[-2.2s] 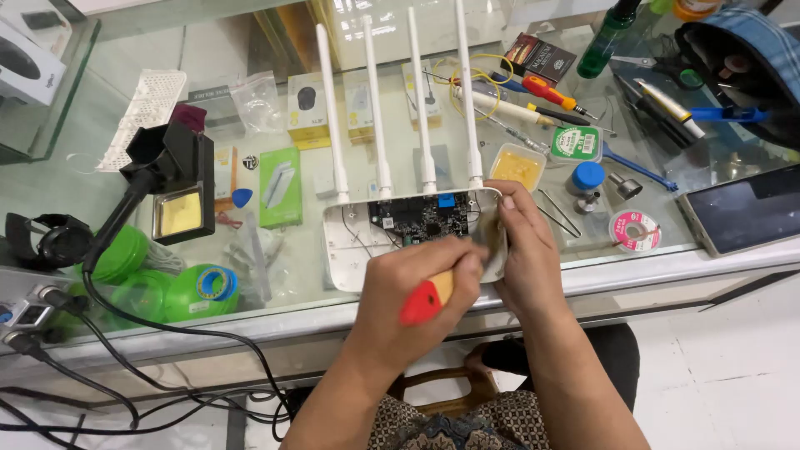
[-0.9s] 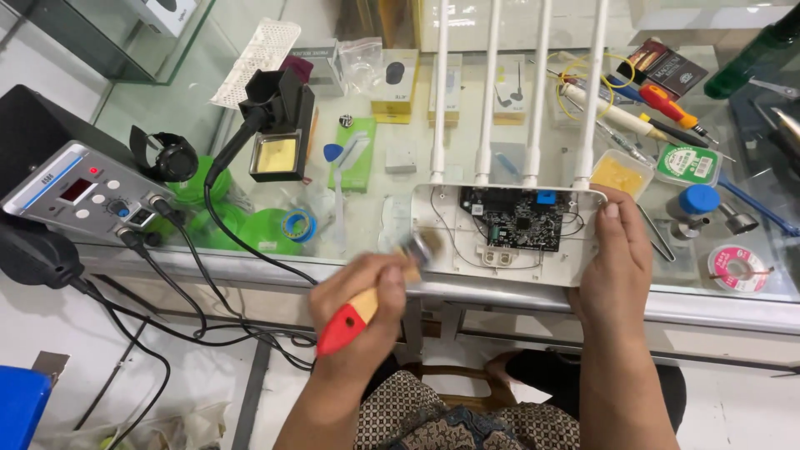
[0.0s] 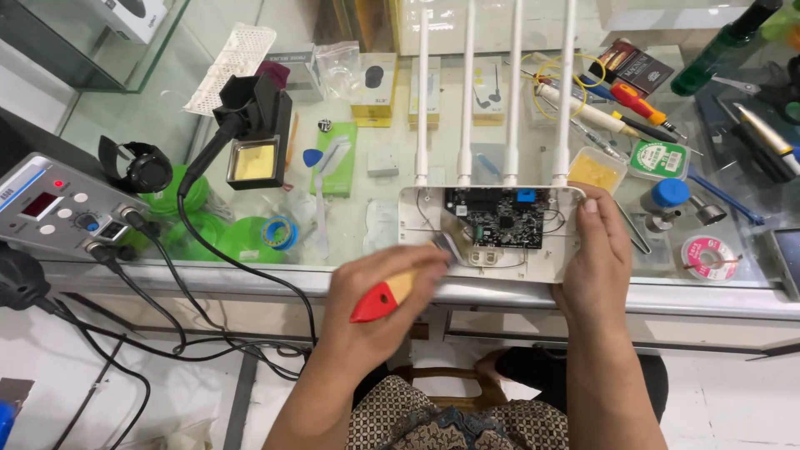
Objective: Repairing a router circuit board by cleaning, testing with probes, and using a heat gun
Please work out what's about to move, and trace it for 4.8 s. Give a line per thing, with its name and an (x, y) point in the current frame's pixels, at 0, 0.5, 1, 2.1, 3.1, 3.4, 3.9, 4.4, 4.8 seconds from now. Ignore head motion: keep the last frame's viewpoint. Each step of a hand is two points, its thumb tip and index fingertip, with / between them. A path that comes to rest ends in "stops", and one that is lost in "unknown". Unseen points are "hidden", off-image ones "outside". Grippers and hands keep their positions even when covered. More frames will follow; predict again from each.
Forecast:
white four-antenna router with exposed circuit board: (490, 231) (490, 226) (471, 229) (467, 238) stops
wooden paintbrush with red handle tip: (412, 275) (380, 287) (380, 263) (340, 161) (341, 179) stops
blue-tipped test probe on yellow wire: hidden hidden hidden hidden (548, 61) (424, 183) (190, 339) (38, 352) (211, 357)
thick white test probe on yellow wire: (586, 110) (586, 110) (586, 110) (578, 101) outside (793, 94) (727, 255) outside outside
left hand: (442, 278)/(451, 259) (402, 264)/(399, 255) (404, 279)/(391, 249) (339, 204)/(358, 173) (574, 87)/(548, 72) (494, 179)/(481, 170) (180, 299)/(208, 277) (34, 409)/(65, 351) (247, 245)/(266, 253)
right hand: (587, 202)/(567, 194) (589, 200)/(569, 192) (556, 198)/(542, 191) (596, 124)/(603, 112) outside (751, 184)/(766, 142) (724, 211)/(755, 210) outside outside

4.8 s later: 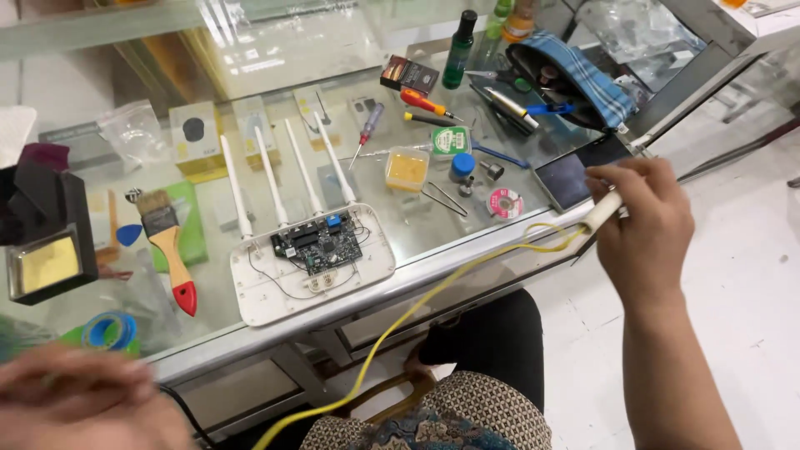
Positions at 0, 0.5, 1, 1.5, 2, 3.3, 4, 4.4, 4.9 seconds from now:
blue-tipped test probe on yellow wire: outside (216, 411) (189, 265) (193, 249) (209, 317) (257, 313) (191, 284) (179, 250) (188, 249)
thick white test probe on yellow wire: (608, 206) (490, 235) (402, 190) (408, 177) (388, 183) (385, 193) (386, 194) (378, 193) (380, 190)
left hand: (37, 359)/(72, 358) (219, 356)/(228, 307) (229, 249)/(245, 249) (229, 239)/(243, 250) (217, 286)/(251, 274) (278, 296)/(259, 284) (205, 272)/(225, 288) (192, 234)/(205, 243) (200, 234)/(214, 246)
right hand: (596, 178)/(592, 172) (464, 216)/(459, 227) (384, 196)/(389, 192) (402, 185)/(399, 187) (382, 193)/(387, 194) (383, 187)/(389, 193) (385, 189)/(386, 187) (373, 188)/(374, 189) (372, 187)/(375, 183)

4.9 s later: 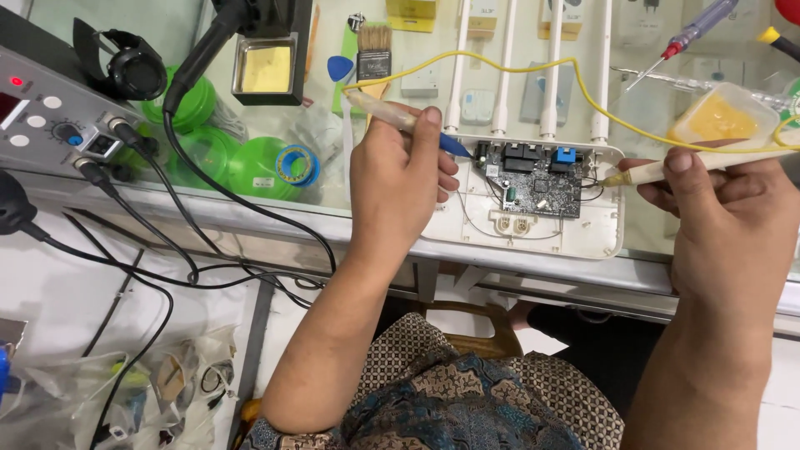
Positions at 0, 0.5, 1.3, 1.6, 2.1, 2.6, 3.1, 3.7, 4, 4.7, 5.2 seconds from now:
thick white test probe on yellow wire: (712, 159) (731, 156) (730, 178) (732, 181) (707, 191) (706, 192) (706, 194) (702, 192) (701, 192) (698, 189) (685, 190)
right hand: (682, 143)/(680, 135) (678, 152)/(668, 151) (683, 176)/(662, 177) (684, 176)/(667, 179) (639, 188)/(643, 187) (641, 186)/(636, 188) (644, 188)/(636, 191) (637, 187)/(630, 186) (638, 187)/(630, 185) (634, 182)/(623, 185) (618, 195)/(615, 182)

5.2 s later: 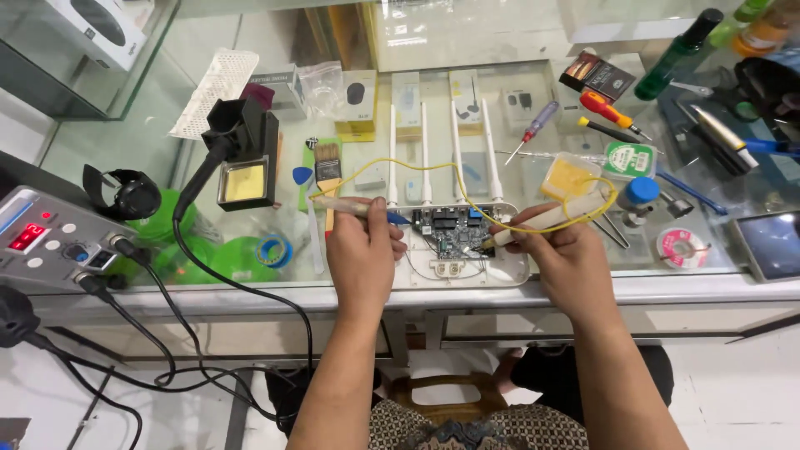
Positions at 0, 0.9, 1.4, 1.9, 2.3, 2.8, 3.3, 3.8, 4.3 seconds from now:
thick white test probe on yellow wire: (548, 220) (575, 190) (575, 189) (571, 193) stops
right hand: (508, 231)/(506, 223) (539, 199)/(532, 196) (552, 190)/(549, 189) (541, 197)/(537, 195) stops

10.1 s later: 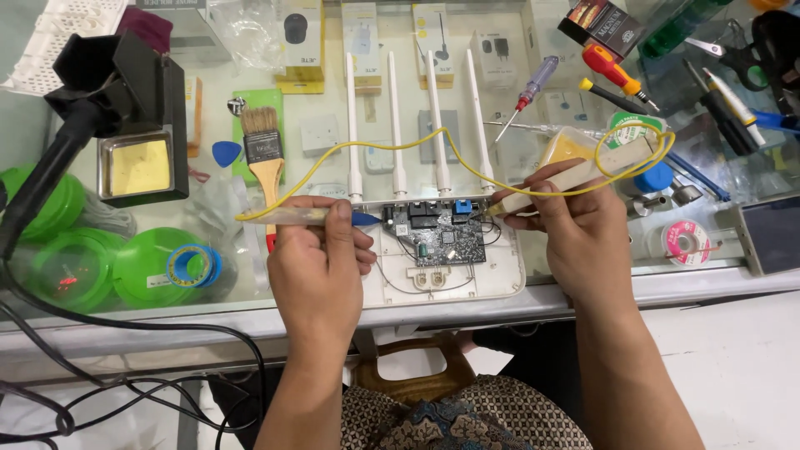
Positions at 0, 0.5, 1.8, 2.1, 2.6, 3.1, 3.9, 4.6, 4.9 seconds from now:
blue-tipped test probe on yellow wire: (312, 216) (313, 217) (314, 217) (315, 217) (299, 261) (375, 286) (337, 271) (338, 270) (342, 289)
thick white test probe on yellow wire: (569, 180) (583, 184) (586, 192) (591, 186) (553, 135) (542, 142) (527, 154) (526, 162) (528, 161)
left hand: (337, 204)/(342, 217) (336, 205)/(343, 218) (337, 204)/(344, 219) (337, 204)/(349, 221) (345, 225)/(319, 238) (421, 271)/(415, 261) (373, 247)/(376, 251) (373, 248)/(373, 253) (373, 259)/(366, 252)
right hand: (540, 177)/(532, 186) (554, 182)/(544, 187) (549, 192)/(539, 196) (555, 184)/(547, 190) (516, 161)/(512, 152) (497, 165)/(486, 173) (485, 177)/(484, 182) (483, 185)/(480, 193) (481, 193)/(473, 200)

